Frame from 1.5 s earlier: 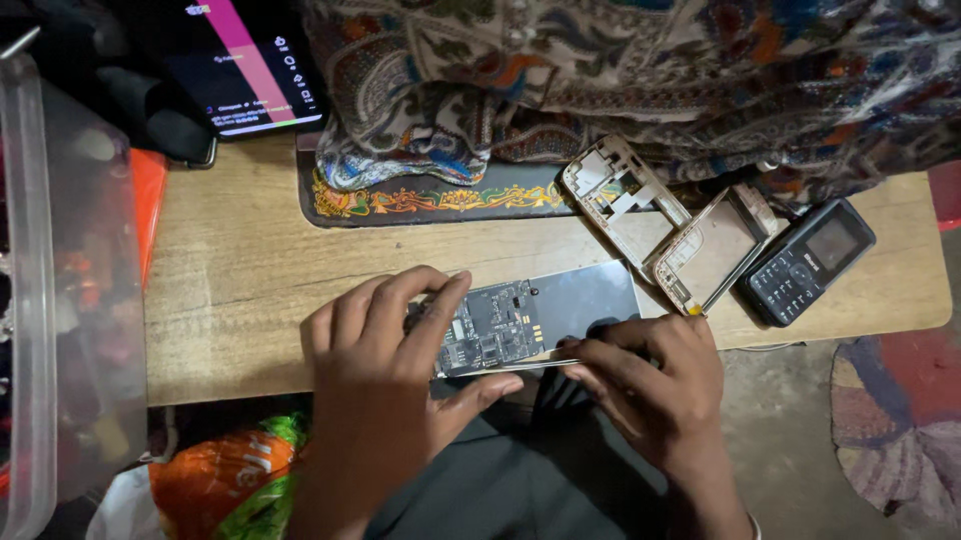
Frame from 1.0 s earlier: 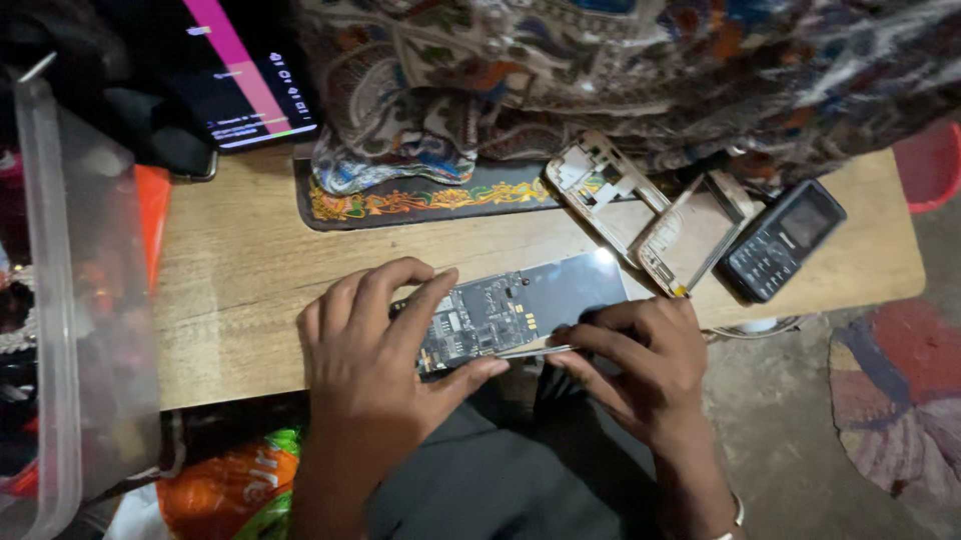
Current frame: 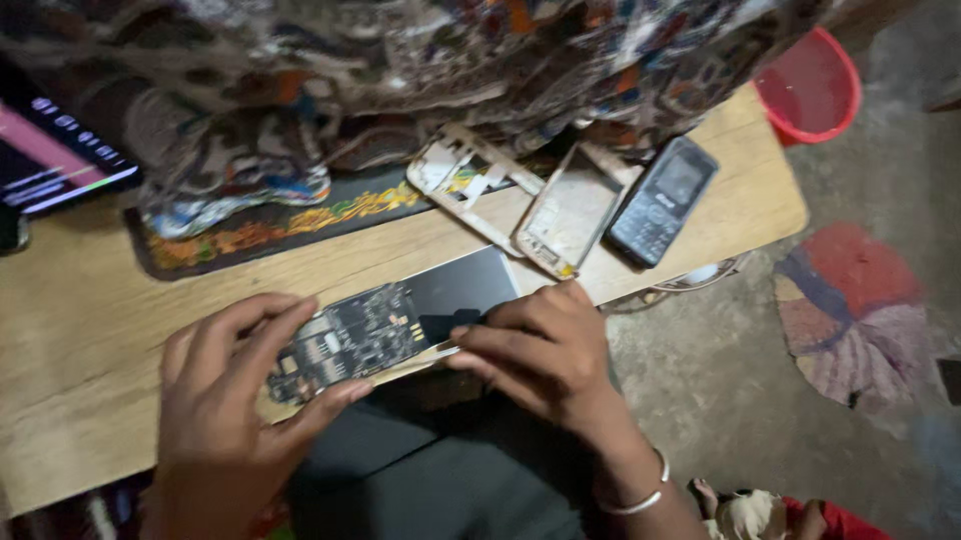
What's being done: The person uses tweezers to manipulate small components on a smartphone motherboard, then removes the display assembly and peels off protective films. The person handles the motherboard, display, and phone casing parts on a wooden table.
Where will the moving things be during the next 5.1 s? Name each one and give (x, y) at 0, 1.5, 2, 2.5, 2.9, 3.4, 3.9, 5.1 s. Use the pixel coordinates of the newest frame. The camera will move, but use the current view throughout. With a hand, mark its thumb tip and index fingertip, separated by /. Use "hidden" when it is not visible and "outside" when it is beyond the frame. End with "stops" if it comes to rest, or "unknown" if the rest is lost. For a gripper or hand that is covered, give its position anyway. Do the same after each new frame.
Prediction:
metal tweezers: (432, 357) (406, 360) (404, 354) (414, 369) (416, 371) (423, 366) (424, 370) (437, 370)
left hand: (361, 390)/(305, 300) (383, 382)/(328, 298) (381, 374)/(333, 298) (395, 389)/(323, 293) (394, 393)/(330, 301) (384, 388)/(337, 304) (393, 390)/(339, 303) (395, 398)/(333, 301)
right hand: (455, 363)/(464, 333) (423, 369)/(429, 346) (420, 364)/(432, 343) (435, 377)/(441, 352) (436, 380)/(444, 355) (439, 373)/(446, 350) (439, 377)/(449, 355) (458, 379)/(470, 354)

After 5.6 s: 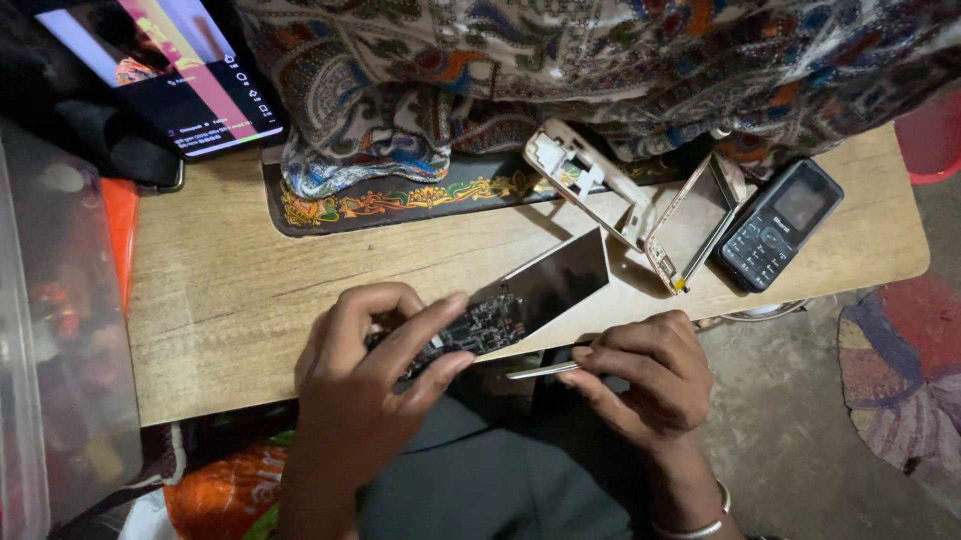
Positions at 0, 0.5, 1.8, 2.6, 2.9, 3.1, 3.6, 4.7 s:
metal tweezers: (548, 369) (550, 366) (522, 405) (544, 425) (555, 427) (574, 412) (578, 392) (562, 382)
phone inner housing frame with cutouts: (590, 181) (567, 179) stops
left hand: (465, 366)/(454, 301) (462, 336)/(445, 287) (484, 351)/(454, 272) (499, 367)/(455, 273) (498, 365)/(456, 274) (500, 366)/(457, 276) (503, 365)/(458, 279) (497, 356)/(448, 260)
right hand: (560, 374)/(588, 354) (560, 372)/(589, 349) (528, 397)/(555, 370) (532, 394)/(556, 368) (545, 424)/(558, 358) (600, 420)/(577, 343) (594, 389)/(588, 343) (574, 384)/(586, 347)

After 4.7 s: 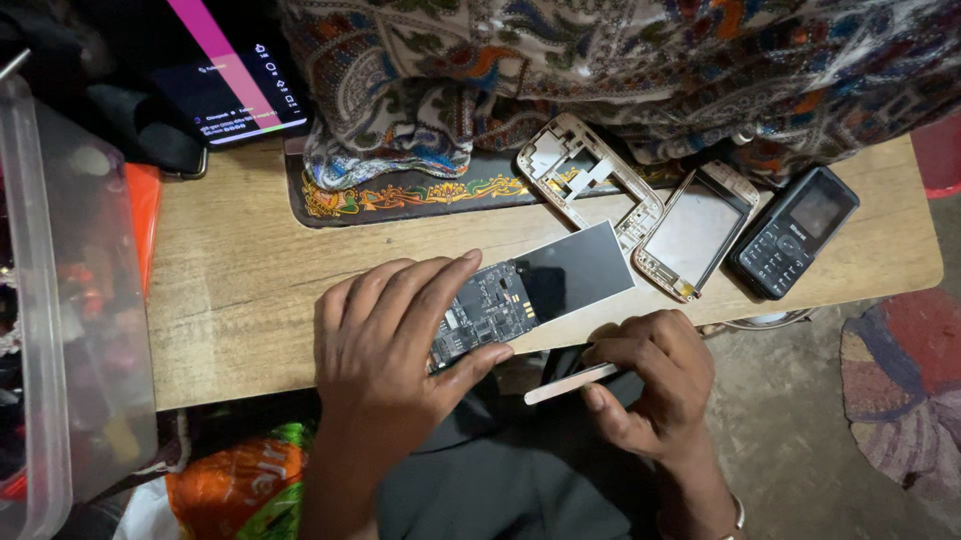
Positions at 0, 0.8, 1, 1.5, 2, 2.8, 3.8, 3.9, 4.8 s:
metal tweezers: (574, 382) (642, 425) (710, 441) (702, 387) (622, 386) (619, 335) (613, 333) (607, 339) (727, 349)
left hand: (512, 354)/(466, 257) (511, 356)/(473, 269) (513, 354)/(476, 271) (515, 358)/(474, 273) (517, 357)/(475, 277) (510, 363)/(471, 264) (513, 358)/(477, 276) stops
right hand: (586, 385)/(599, 349) (609, 381)/(635, 374) (667, 402)/(657, 391) (674, 376)/(633, 343) (571, 364)/(581, 337) (569, 342)/(585, 319) (560, 337)/(579, 318) (552, 343)/(577, 322) (702, 357)/(657, 339)

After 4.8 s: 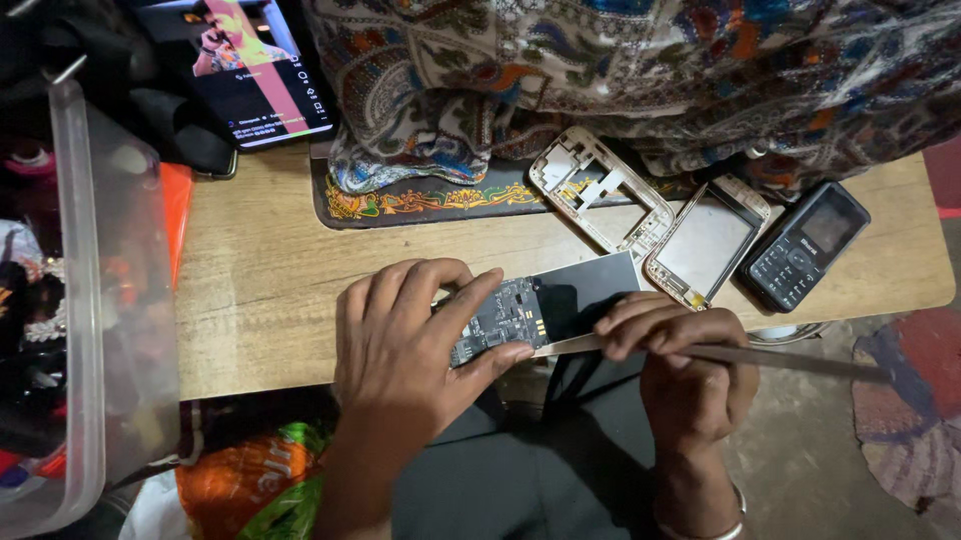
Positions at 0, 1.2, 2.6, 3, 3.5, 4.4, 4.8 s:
phone motherboard with attached display: (538, 310) (535, 319) (389, 332) (383, 328) (382, 328) (473, 322) (463, 315)
metal tweezers: (736, 355) (766, 363) (627, 361) (622, 364) (620, 368) (620, 363) (608, 362)
left hand: (529, 356)/(492, 276) (530, 377)/(494, 281) (343, 342)/(411, 278) (312, 299)/(403, 280) (309, 288)/(402, 280) (503, 302)/(475, 259) (487, 362)/(443, 272)
right hand: (711, 363)/(667, 345) (740, 377)/(678, 363) (633, 366)/(610, 350) stops

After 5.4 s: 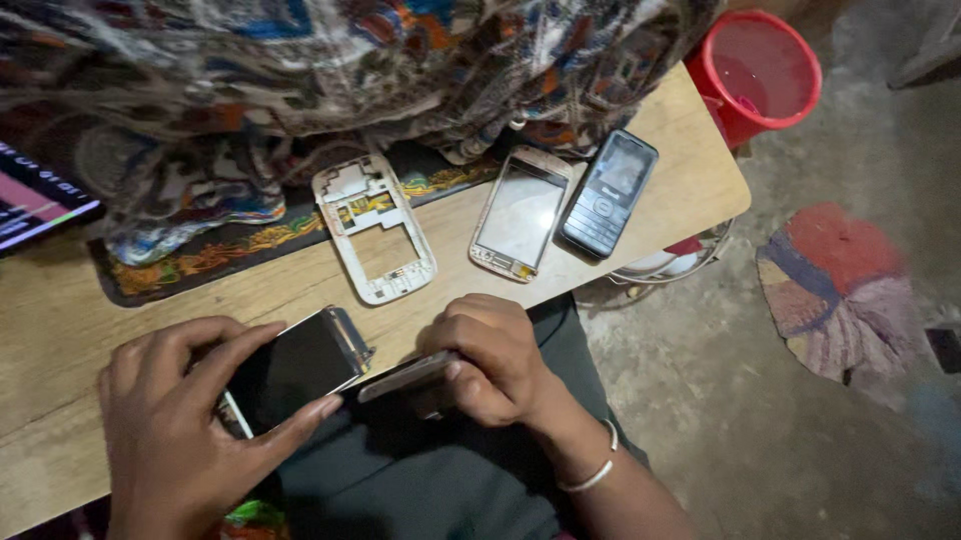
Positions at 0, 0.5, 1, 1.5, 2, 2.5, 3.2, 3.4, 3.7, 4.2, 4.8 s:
metal tweezers: (408, 375) (413, 384) (441, 374) (446, 367) (483, 362) (456, 402) (451, 415) (452, 415) (452, 413) (455, 409) (453, 404)
left hand: (326, 407)/(275, 332) (327, 407)/(281, 327) (329, 408)/(278, 331) (331, 410)/(278, 330) (330, 410)/(278, 329) (332, 413)/(277, 332) (326, 411)/(276, 330) (329, 410)/(276, 330) (330, 413)/(274, 331) (327, 411)/(274, 330) (318, 408)/(249, 338)
right hand: (449, 364)/(431, 349) (453, 365)/(437, 354) (454, 362)/(446, 354) (455, 352)/(434, 348) (411, 376)/(423, 351) (385, 392)/(420, 384) (387, 393)/(418, 400) (386, 398)/(419, 402) (382, 409)/(413, 393) (403, 399)/(407, 390) (399, 398)/(410, 388)

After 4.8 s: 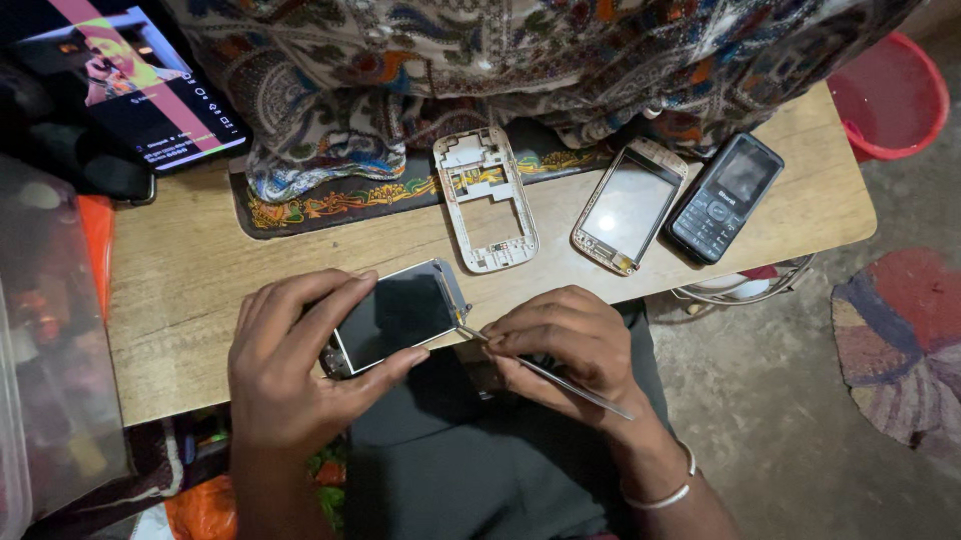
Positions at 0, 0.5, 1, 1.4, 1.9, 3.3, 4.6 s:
phone motherboard with attached display: (396, 315) (394, 315) (406, 312) (373, 313) (356, 369) (347, 384) (435, 286)
metal tweezers: (545, 372) (543, 371) (539, 371) (559, 370) (571, 351) (583, 343) (596, 311)
left hand: (416, 355)/(367, 279) (420, 365)/(336, 279) (436, 358)/(363, 241) (418, 351)/(272, 232) (391, 425)/(188, 249) (223, 369)/(267, 232) (463, 323)/(424, 229)
right hand: (492, 358)/(506, 350) (491, 356)/(504, 347) (490, 357)/(505, 349) (500, 362)/(515, 353) (516, 334)/(510, 311) (546, 336)/(531, 329) (517, 285)/(562, 294)

